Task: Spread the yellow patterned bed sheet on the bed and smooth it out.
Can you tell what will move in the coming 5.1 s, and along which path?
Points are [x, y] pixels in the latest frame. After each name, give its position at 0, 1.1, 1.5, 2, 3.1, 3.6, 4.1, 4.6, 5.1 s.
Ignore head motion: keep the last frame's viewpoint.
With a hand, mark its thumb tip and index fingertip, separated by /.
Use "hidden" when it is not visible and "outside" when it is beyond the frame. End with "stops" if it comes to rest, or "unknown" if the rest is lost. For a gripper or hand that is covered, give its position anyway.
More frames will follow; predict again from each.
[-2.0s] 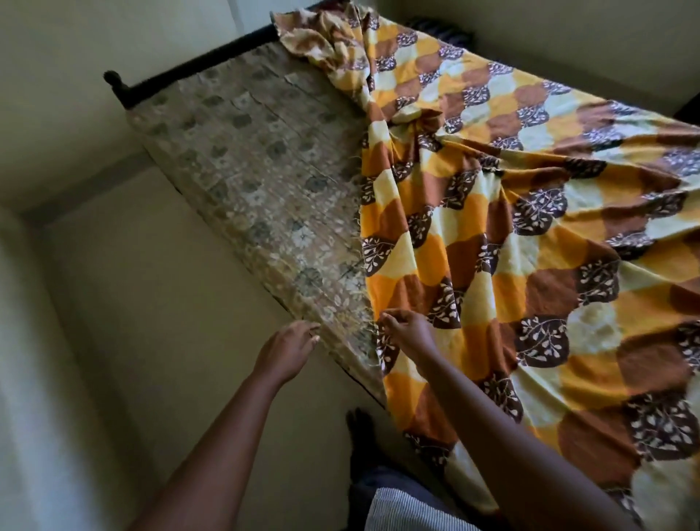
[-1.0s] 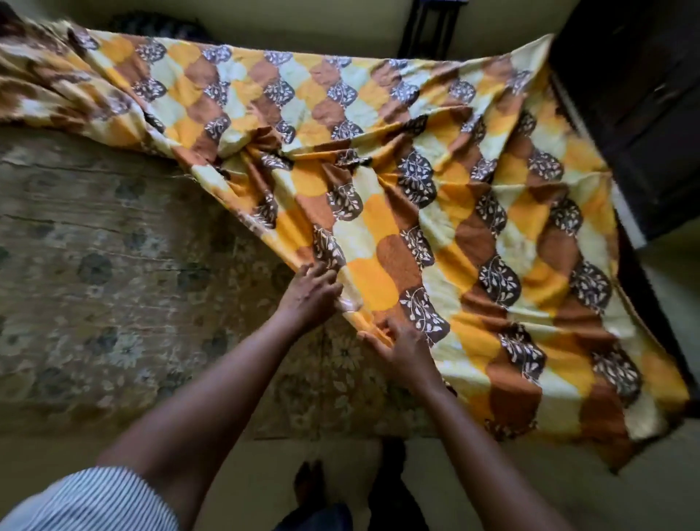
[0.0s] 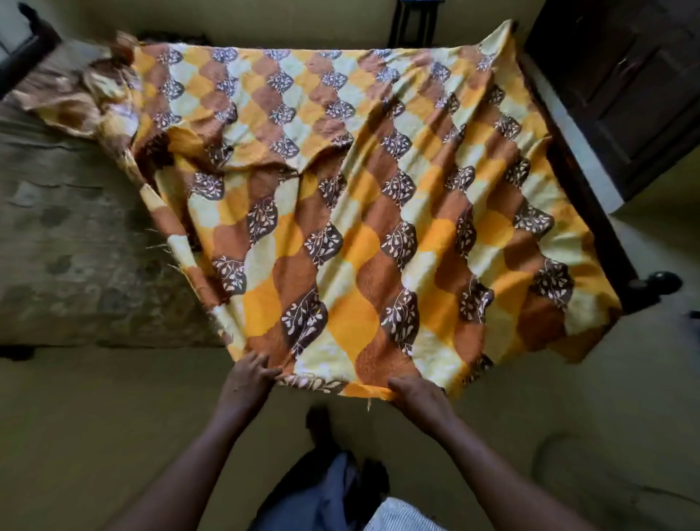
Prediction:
yellow and brown patterned bed sheet: [339, 197] [224, 136] [224, 136] [132, 89] [29, 104] [127, 108] [110, 123] [112, 135] [66, 151]
left hand: [271, 401]/[275, 402] [65, 245]/[59, 236] [64, 191]/[55, 195] [76, 195]/[72, 192] outside outside outside/[8, 176] outside outside
right hand: [389, 393]/[390, 390] [137, 204]/[137, 203] [115, 124]/[124, 131] [90, 125]/[89, 112] outside [78, 135]/[94, 128] [30, 178]/[29, 168] [56, 207]/[73, 227] [56, 251]/[75, 269]

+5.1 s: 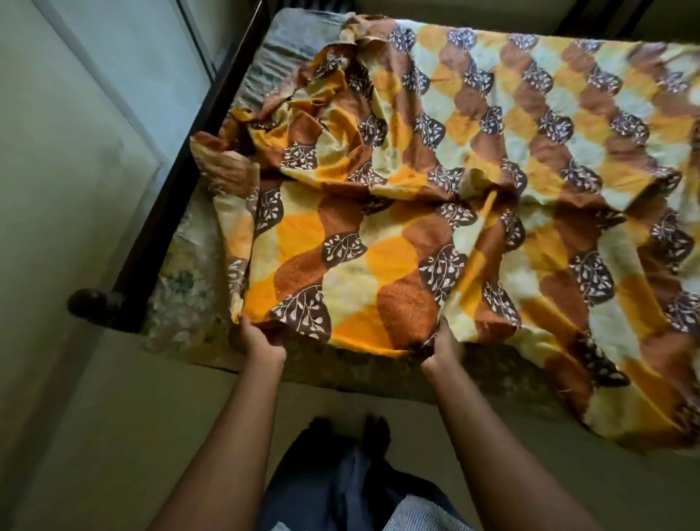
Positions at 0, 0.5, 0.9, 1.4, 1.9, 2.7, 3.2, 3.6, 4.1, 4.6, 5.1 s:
yellow and brown patterned bed sheet: [481, 197] [528, 244] [549, 296] [487, 212] [487, 212] [347, 177] [319, 187] [313, 190] [253, 190] [233, 226] [221, 237]
left hand: [246, 305]/[267, 307] [356, 397]/[367, 397] [333, 469]/[341, 476] [327, 515]/[327, 498] [251, 360]/[239, 353] [203, 319]/[219, 317] [207, 300]/[191, 298] [193, 283]/[174, 287] [61, 323]/[57, 316] [9, 419]/[43, 425] outside
right hand: [435, 310]/[432, 325] [476, 401]/[460, 399] [514, 514]/[491, 521] [448, 508]/[437, 499] [333, 339]/[330, 339] [223, 227]/[237, 242] [189, 242]/[184, 235] [178, 261]/[191, 259] [110, 301]/[59, 273] [72, 309]/[79, 309] [28, 379]/[25, 369]

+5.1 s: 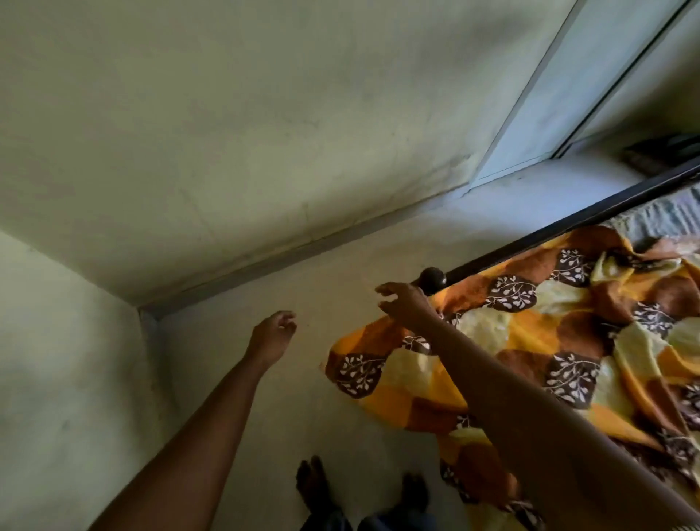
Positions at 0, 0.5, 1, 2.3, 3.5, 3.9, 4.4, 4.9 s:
yellow and brown patterned bed sheet: [580, 367] [580, 367] [580, 367] outside outside outside outside outside
left hand: [294, 321]/[295, 314] [379, 244]/[381, 240] [442, 207]/[447, 211] [588, 239]/[589, 252] [661, 187]/[661, 197] [668, 183]/[670, 197] outside outside
right hand: [381, 303]/[377, 290] [457, 303]/[450, 296] [470, 287]/[472, 292] [536, 238]/[563, 270] [634, 197]/[648, 200] [647, 212]/[655, 224] outside outside

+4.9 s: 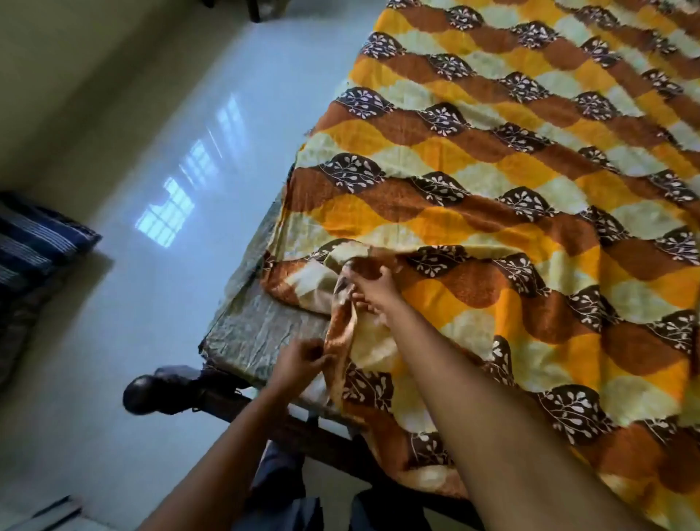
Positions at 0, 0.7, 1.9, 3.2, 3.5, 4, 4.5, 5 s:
yellow and brown patterned bed sheet: [525, 214] [477, 208] [403, 179] [393, 125] [393, 125] [369, 101] [347, 93] [374, 44]
left hand: [331, 352]/[334, 350] [263, 272]/[275, 285] [168, 322]/[161, 305] [142, 214]/[154, 215] [211, 175]/[221, 180] [269, 135]/[276, 149] [242, 155]/[238, 161] [253, 117]/[258, 123]
right hand: [343, 274]/[374, 270] [291, 282]/[300, 272] [231, 212]/[241, 204] [244, 158]/[239, 160] [287, 166]/[274, 167] [258, 113]/[260, 119] [251, 132]/[251, 131] [302, 95]/[302, 98]

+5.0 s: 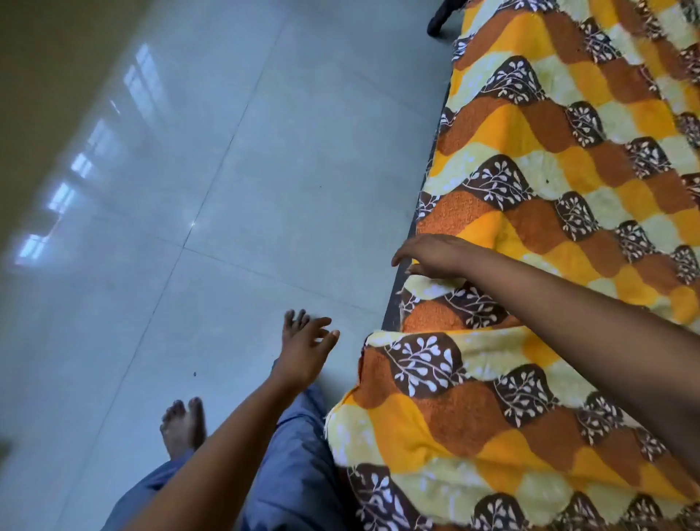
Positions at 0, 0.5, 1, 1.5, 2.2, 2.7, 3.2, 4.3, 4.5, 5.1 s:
yellow and brown patterned bed sheet: [569, 263] [542, 184] [529, 169] [577, 108] [550, 20] outside [555, 168] [555, 168] outside outside
left hand: [335, 332]/[332, 321] [405, 255]/[391, 256] [361, 223]/[361, 247] [387, 159]/[383, 158] [434, 86]/[417, 93] [419, 68]/[418, 77] outside outside outside outside
right hand: [403, 271]/[391, 259] [409, 233]/[407, 224] [358, 199]/[360, 193] [458, 123]/[448, 121] [436, 69]/[440, 71] [405, 51]/[406, 58] outside outside outside outside

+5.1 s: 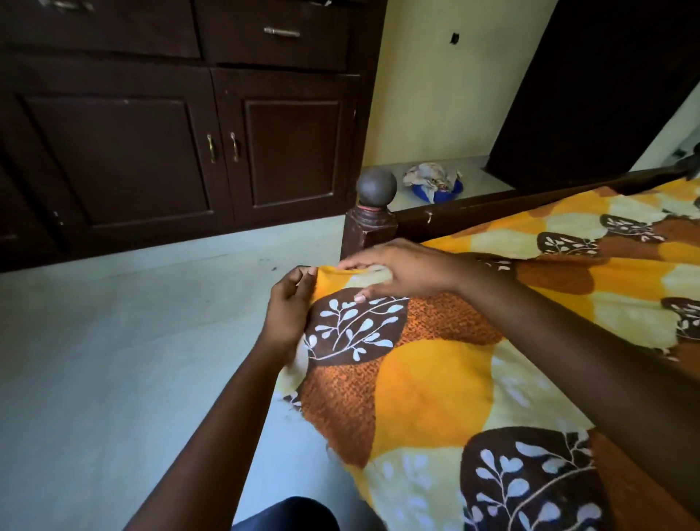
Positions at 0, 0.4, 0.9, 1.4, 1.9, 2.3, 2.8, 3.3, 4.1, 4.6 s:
yellow and brown patterned bed sheet: [558, 361] [545, 356] [591, 359] [592, 350] [616, 375] [644, 398] [665, 451] [648, 446] [626, 405] [633, 407]
left hand: [313, 264]/[323, 284] [335, 276]/[348, 292] [343, 273]/[354, 297] [351, 295]/[352, 300] [344, 289]/[354, 310] [349, 319]/[344, 323] [359, 323]/[358, 326] [366, 319]/[362, 316] [347, 338]/[348, 329] [338, 309]/[371, 326]
right hand: [356, 296]/[337, 267] [349, 276]/[352, 286] [364, 290]/[359, 284] [362, 277]/[363, 283] [358, 284]/[360, 291] [361, 287]/[370, 291] [398, 428]/[400, 412] [424, 424]/[427, 403] [439, 422]/[432, 398] [446, 429]/[431, 398]

